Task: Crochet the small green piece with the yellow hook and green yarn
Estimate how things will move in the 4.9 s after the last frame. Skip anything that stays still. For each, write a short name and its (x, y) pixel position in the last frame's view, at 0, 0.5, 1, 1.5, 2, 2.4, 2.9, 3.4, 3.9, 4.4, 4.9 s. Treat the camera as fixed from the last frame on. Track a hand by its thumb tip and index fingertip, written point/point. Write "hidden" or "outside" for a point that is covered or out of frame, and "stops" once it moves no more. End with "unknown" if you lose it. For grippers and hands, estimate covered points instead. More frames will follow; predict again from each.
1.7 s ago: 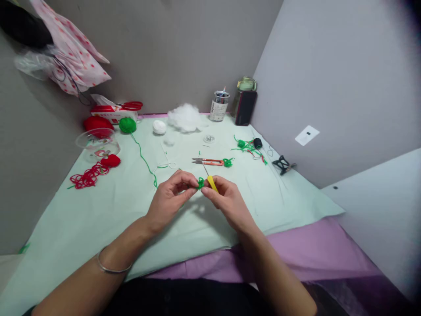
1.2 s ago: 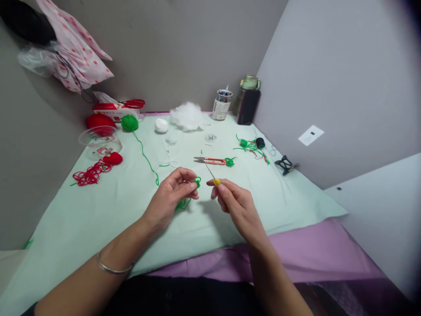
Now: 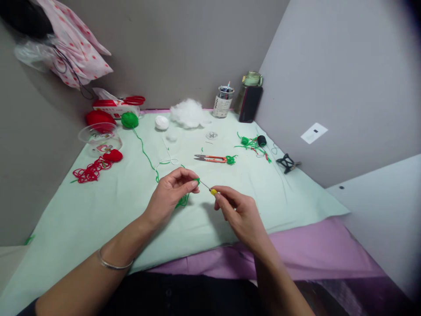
yellow crochet hook: (214, 192) (219, 211) (235, 199) (233, 205) (238, 202) (240, 203) (239, 212) (239, 206) (249, 201) (256, 205) (248, 210)
small green crochet piece: (197, 182) (197, 190) (200, 190) (207, 187) (209, 193) (211, 191) (211, 190) (212, 193) (220, 196) (224, 199) (217, 194)
left hand: (201, 180)/(197, 179) (205, 180)/(199, 185) (206, 182)/(201, 186) (211, 190)/(205, 177) (213, 190)/(209, 181) (219, 198)/(212, 194) (215, 192)/(208, 190) (218, 196)/(210, 201) (178, 179)/(177, 171) (174, 142)/(183, 179) (218, 195)/(221, 183)
right hand: (217, 195)/(208, 192) (214, 196)/(202, 197) (212, 189)/(209, 184) (209, 193)/(208, 193) (210, 195)/(214, 191) (213, 193)/(219, 189) (215, 194)/(219, 194) (212, 197)/(218, 195) (221, 194)/(228, 192) (223, 198)/(233, 197) (219, 196)/(223, 194)

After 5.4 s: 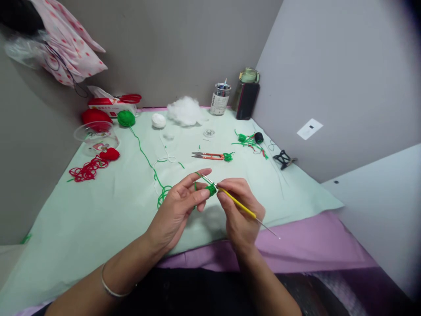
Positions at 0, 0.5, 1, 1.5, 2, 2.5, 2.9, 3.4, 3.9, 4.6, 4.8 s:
yellow crochet hook: (239, 205) (243, 196) (248, 190) (247, 184) (257, 203) (220, 242) (259, 200) (224, 231) (247, 192) (254, 200) (239, 233)
small green crochet piece: (211, 190) (208, 191) (208, 193) (210, 195) (207, 195) (209, 195) (204, 195) (206, 191) (208, 194) stops
right hand: (216, 190)/(216, 186) (218, 189)/(213, 184) (225, 186)/(219, 188) (230, 183)/(223, 185) (227, 198)/(218, 197) (208, 206)/(195, 201) (234, 194)/(226, 194) (208, 202)/(201, 193) (221, 189)/(215, 186) (227, 194)/(217, 193) (212, 205)/(200, 199)

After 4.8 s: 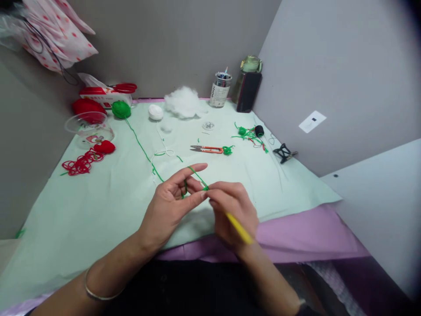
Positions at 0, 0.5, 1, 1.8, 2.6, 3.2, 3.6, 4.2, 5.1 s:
yellow crochet hook: (239, 228) (247, 195) (240, 186) (257, 188) (254, 211) (251, 191) (251, 186) (248, 185) (250, 212)
left hand: (212, 189)/(208, 165) (211, 185)/(210, 168) (208, 186)/(209, 168) (205, 187)/(208, 172) (209, 190)/(207, 171) (208, 184)/(207, 167) (208, 187)/(210, 171) (207, 181)/(207, 167) (204, 188)/(205, 170)
right hand: (211, 199)/(199, 193) (219, 185)/(209, 184) (219, 182)/(211, 181) (230, 187)/(219, 186) (216, 200)/(206, 197) (225, 184)/(216, 184) (227, 184)/(217, 184) (225, 182)/(216, 181) (218, 200)/(208, 198)

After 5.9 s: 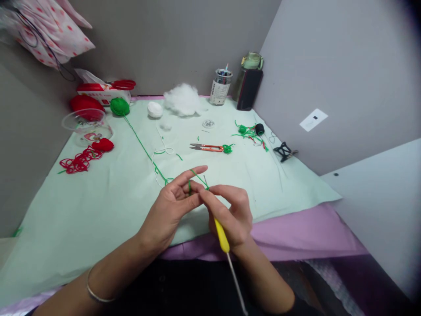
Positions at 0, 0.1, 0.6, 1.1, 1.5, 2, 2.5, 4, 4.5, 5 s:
yellow crochet hook: (222, 235) (247, 213) (226, 226) (252, 182) (246, 214) (250, 191) (251, 186) (257, 199) (252, 181) (223, 233)
left hand: (210, 188)/(207, 166) (209, 185)/(210, 169) (211, 185)/(211, 171) (209, 187)/(209, 170) (207, 188)/(204, 168) (212, 185)/(210, 166) (207, 184)/(209, 168) (208, 183)/(212, 174) stops
right hand: (210, 199)/(198, 194) (220, 195)/(209, 190) (211, 196)/(203, 188) (230, 181)/(220, 182) (213, 200)/(201, 194) (223, 182)/(213, 181) (227, 181)/(218, 181) (225, 189)/(216, 183) (233, 180)/(221, 184) (210, 199)/(200, 193)

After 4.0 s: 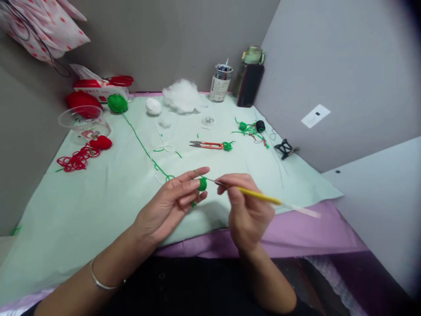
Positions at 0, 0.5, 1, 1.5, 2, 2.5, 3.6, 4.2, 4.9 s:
yellow crochet hook: (258, 196) (252, 177) (223, 230) (238, 213) (250, 186) (250, 176) (223, 143) (212, 166) (223, 164)
small green crochet piece: (203, 184) (207, 189) (208, 186) (206, 186) (209, 188) (200, 188) (199, 160) (175, 182) (185, 182)
left hand: (207, 180)/(211, 171) (208, 185)/(209, 170) (212, 186)/(210, 169) (213, 185)/(209, 168) (211, 186)/(210, 167) (205, 184)/(211, 168) (200, 156)/(203, 147) (175, 178)/(175, 162) (183, 174)/(187, 163)
right hand: (224, 186)/(215, 180) (233, 176)/(221, 181) (210, 196)/(199, 190) (210, 193)/(202, 184) (222, 180)/(214, 179) (235, 173)/(226, 178) (205, 148)/(198, 151) (188, 166)/(179, 168) (202, 165)/(193, 168)

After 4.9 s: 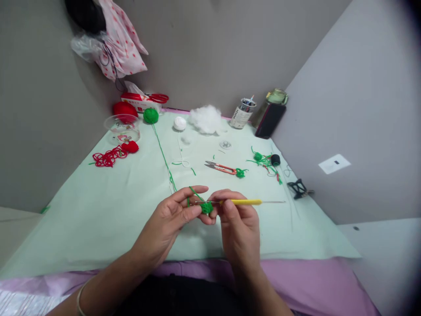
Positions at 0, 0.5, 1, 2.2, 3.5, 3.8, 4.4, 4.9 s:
yellow crochet hook: (245, 202) (248, 196) (224, 257) (247, 214) (256, 225) (222, 253) (246, 224) (246, 208)
left hand: (207, 201)/(210, 189) (203, 200)/(205, 189) (217, 208)/(213, 185) (214, 205)/(213, 186) (210, 205)/(211, 192) (214, 207)/(211, 188) stops
right hand: (225, 198)/(216, 197) (231, 195)/(219, 199) (210, 220)/(202, 215) (222, 207)/(215, 205) (230, 216)/(217, 213) (212, 219)/(204, 213) (219, 212)/(212, 205) (228, 204)/(218, 203)

